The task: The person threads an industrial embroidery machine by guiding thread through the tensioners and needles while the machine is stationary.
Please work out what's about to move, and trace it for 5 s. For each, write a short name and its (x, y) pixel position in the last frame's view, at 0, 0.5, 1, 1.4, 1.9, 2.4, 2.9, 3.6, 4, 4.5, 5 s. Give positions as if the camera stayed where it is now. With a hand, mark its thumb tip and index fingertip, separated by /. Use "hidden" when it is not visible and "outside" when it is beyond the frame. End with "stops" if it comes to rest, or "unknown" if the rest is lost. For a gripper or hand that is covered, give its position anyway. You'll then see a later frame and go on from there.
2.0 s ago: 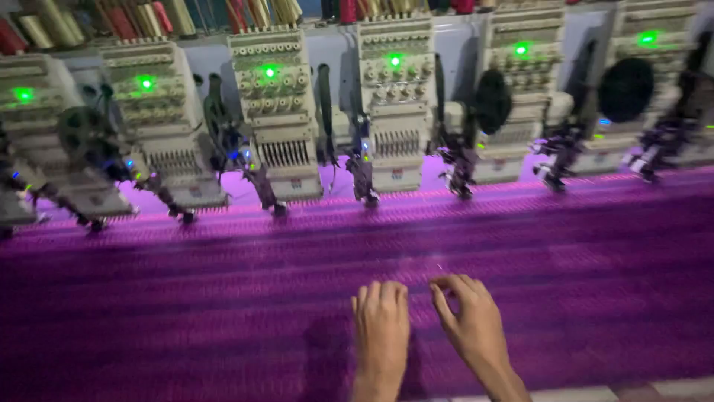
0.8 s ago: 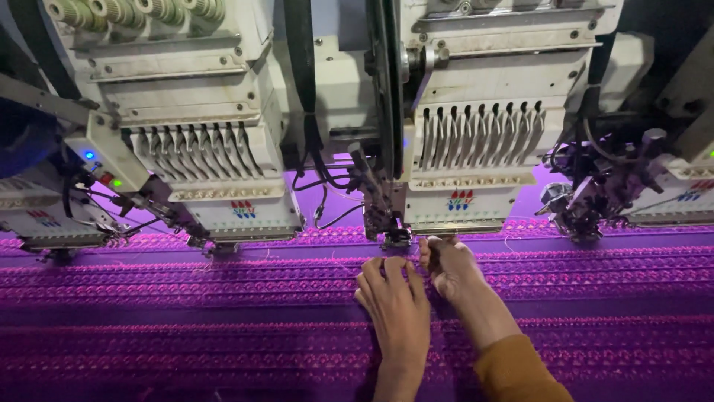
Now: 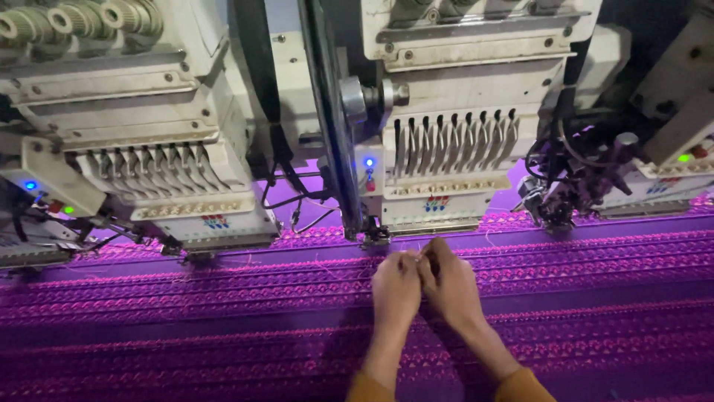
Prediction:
thin pink embroidery thread: (421, 254) (424, 288) (426, 259) (404, 256) (407, 284) (404, 267) (399, 263) (425, 322) (422, 275) (404, 264) (473, 262)
left hand: (405, 257)/(418, 258) (423, 298)/(435, 295) (442, 393)/(475, 377) (413, 313)/(421, 323) (393, 312)/(398, 321) (382, 307)/(385, 329) (380, 306)/(385, 328) (408, 277)/(426, 258) (433, 348)/(448, 346) (419, 316)/(428, 314) (456, 294)/(466, 294)
right hand: (418, 256)/(425, 260) (428, 325)/(428, 303) (436, 250)/(427, 261) (424, 229)/(412, 228) (436, 266)/(432, 257) (417, 238)/(416, 239) (417, 243)/(410, 240) (453, 367)/(433, 363) (430, 250)/(414, 255) (416, 240)/(401, 237) (496, 246)/(488, 244)

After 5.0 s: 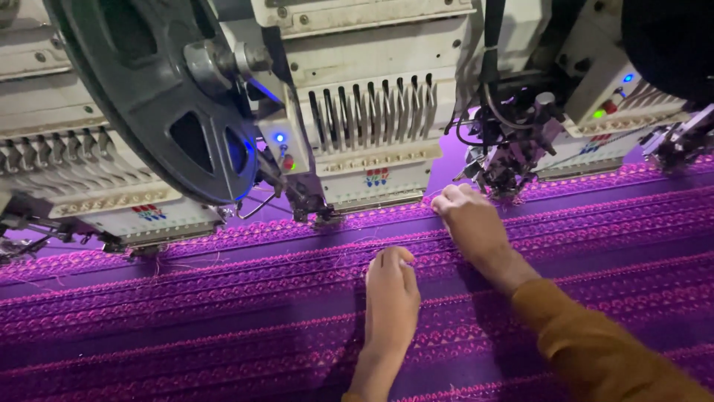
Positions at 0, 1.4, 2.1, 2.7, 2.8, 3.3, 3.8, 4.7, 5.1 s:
thin pink embroidery thread: (422, 229) (378, 239) (388, 230) (413, 223) (411, 229) (426, 232) (380, 253) (392, 239) (368, 253)
left hand: (403, 261)/(413, 260) (380, 287)/(394, 278) (385, 269)/(396, 275) (384, 270)/(396, 271) (379, 269)/(392, 270) (378, 271)/(392, 268) (352, 240)/(361, 247) (367, 262)/(373, 247) (338, 297)/(349, 278)
right hand: (445, 212)/(438, 211) (382, 212)/(377, 216) (403, 218)/(389, 213) (427, 201)/(433, 198) (432, 215)/(430, 214) (464, 206)/(459, 210) (405, 266)/(404, 268) (417, 249)/(410, 247) (417, 239)/(412, 228)

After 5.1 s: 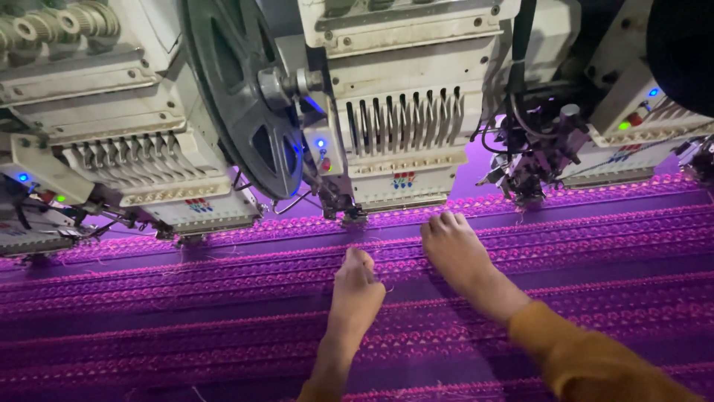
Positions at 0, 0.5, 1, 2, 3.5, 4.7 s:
thin pink embroidery thread: (390, 251) (399, 237) (393, 239) (380, 244) (335, 263) (388, 291)
left hand: (361, 290)/(372, 273) (374, 268)/(382, 267) (365, 260)/(372, 266) (348, 257)/(357, 262) (353, 269)/(334, 269) (426, 317)/(416, 326)
right hand: (438, 240)/(433, 229) (425, 233)/(426, 234) (418, 250)/(422, 231) (424, 244)/(422, 237) (504, 218)/(512, 208) (508, 231)/(489, 226)

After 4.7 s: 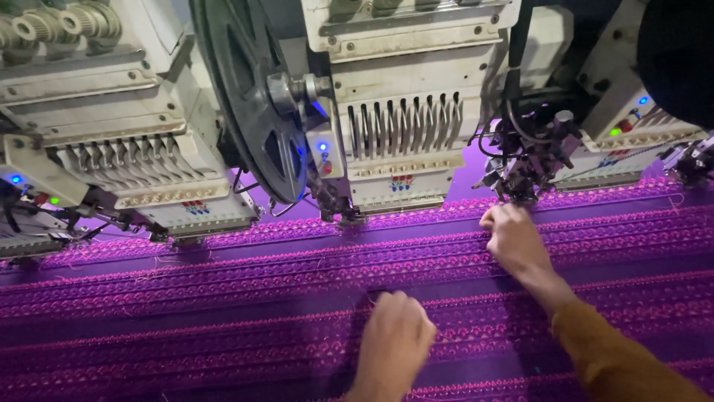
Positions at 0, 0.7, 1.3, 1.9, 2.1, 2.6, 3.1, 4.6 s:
thin pink embroidery thread: (385, 295) (498, 231) (430, 273) (333, 247) (331, 253) (347, 297) (300, 266) (317, 230)
left hand: (422, 321)/(413, 329) (501, 249)/(515, 238) (418, 277)/(436, 269) (334, 248)/(333, 251) (325, 262)/(326, 266) (334, 298)/(332, 304) (299, 267)/(301, 272) (319, 265)/(317, 255)
right hand: (502, 235)/(482, 230) (505, 235)/(501, 235) (484, 288)/(491, 305) (373, 270)/(368, 259) (339, 262)/(332, 252) (361, 301)/(352, 297) (367, 262)/(365, 256) (362, 249)/(362, 250)

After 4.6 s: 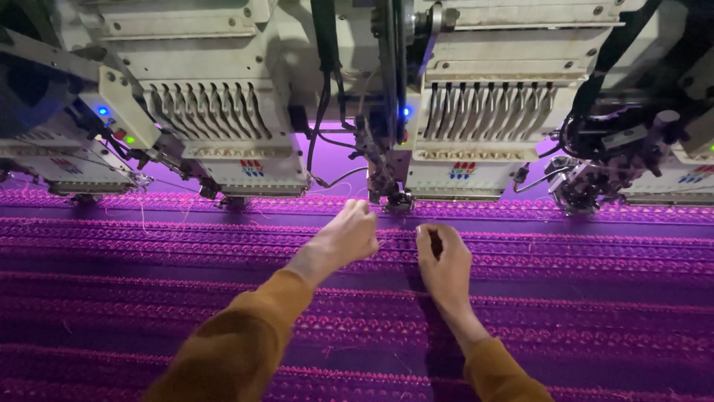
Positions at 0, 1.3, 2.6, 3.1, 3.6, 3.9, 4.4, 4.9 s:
thin pink embroidery thread: (368, 208) (420, 261) (452, 261) (437, 275) (426, 270) (422, 272) (428, 261) (430, 259)
left hand: (367, 242)/(365, 233) (388, 272)/(396, 287) (439, 242)/(448, 267) (425, 271)/(433, 281) (405, 269)/(413, 278) (406, 267)/(415, 276) (405, 255)/(413, 260) (423, 214)/(433, 212)
right hand: (422, 230)/(420, 231) (448, 210)/(443, 214) (475, 278)/(454, 271) (447, 192)/(438, 190) (441, 212)/(439, 212) (433, 203)/(434, 202) (440, 244)/(436, 241) (439, 269)/(430, 259)

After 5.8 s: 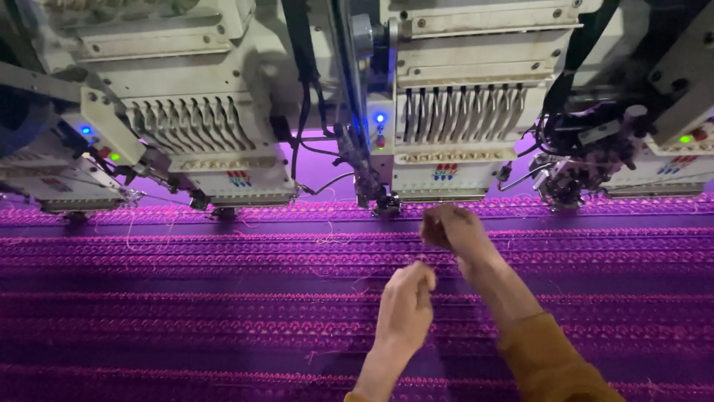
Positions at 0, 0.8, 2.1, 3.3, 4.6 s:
thin pink embroidery thread: (422, 255) (443, 261) hidden hidden hidden
left hand: (418, 284)/(429, 290) (445, 285)/(454, 296) unknown
right hand: (432, 210)/(422, 228) (444, 231)/(413, 228) unknown

